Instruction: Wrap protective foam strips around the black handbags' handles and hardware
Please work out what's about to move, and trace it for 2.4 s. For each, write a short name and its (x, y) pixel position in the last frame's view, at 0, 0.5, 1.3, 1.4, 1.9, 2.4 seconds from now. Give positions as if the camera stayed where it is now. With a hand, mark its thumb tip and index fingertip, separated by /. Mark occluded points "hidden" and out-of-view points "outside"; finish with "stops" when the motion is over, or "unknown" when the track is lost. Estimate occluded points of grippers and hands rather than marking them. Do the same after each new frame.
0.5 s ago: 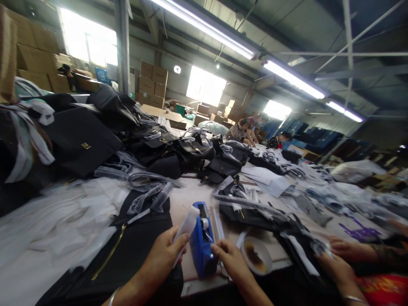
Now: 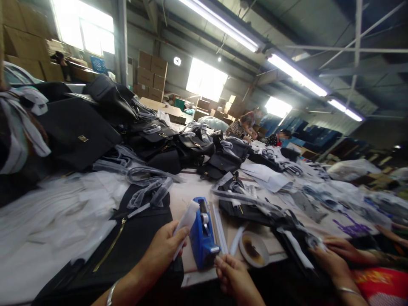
white foam sheet: (186, 224) (184, 224) (184, 230) (186, 230) (178, 227) (174, 224)
left hand: (193, 226)/(189, 236) (191, 225)/(188, 234) (182, 246)/(190, 239) (185, 242)/(190, 239) (183, 221)/(188, 226) (177, 218)/(186, 222)
right hand: (216, 253)/(219, 264) (206, 249)/(201, 255) (189, 235)/(187, 223) (188, 233)/(189, 221) (185, 230)/(188, 224) (184, 228)/(184, 222)

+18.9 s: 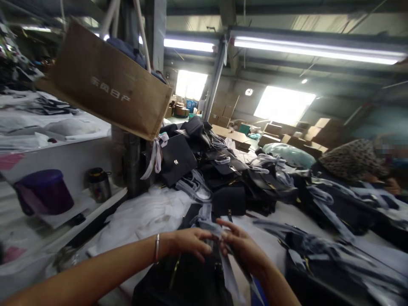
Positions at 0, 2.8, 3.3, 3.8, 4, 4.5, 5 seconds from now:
black handbag with gold zipper: (188, 272) hidden (179, 292) (179, 285) (175, 283) (172, 279) (168, 283)
white foam sheet: hidden outside (229, 245) (213, 246) (192, 242) (180, 242) (177, 244)
left hand: (212, 255)/(223, 244) outside (163, 241)/(159, 250) (172, 254)/(174, 250) (180, 246)/(181, 243) (176, 251)/(182, 232) (174, 251)/(182, 240)

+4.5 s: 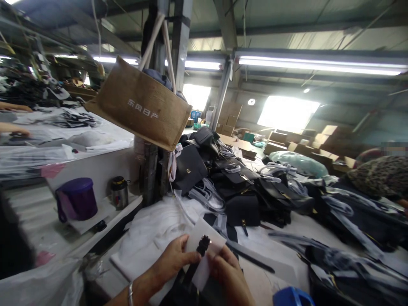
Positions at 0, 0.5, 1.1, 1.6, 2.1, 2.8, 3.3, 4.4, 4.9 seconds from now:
black handbag with gold zipper: (201, 287) (199, 291) (196, 299) (198, 301) (206, 286) (202, 302) (209, 292) (209, 294) (206, 292)
white foam sheet: (205, 251) (202, 252) (198, 256) (199, 260) (200, 259) (200, 260) (203, 256) (208, 257) (204, 252)
left hand: (203, 259)/(204, 240) (202, 259)/(206, 249) (193, 265)/(199, 257) (196, 268)/(201, 256) (197, 263)/(197, 262) (197, 260)/(204, 253) (206, 245)/(214, 239) (209, 249)/(216, 240) (210, 245)/(214, 260)
right hand: (210, 251)/(206, 241) (212, 255)/(211, 236) (211, 252)/(204, 242) (218, 248)/(208, 246) (213, 246)/(204, 258) (215, 237)/(212, 238) unknown

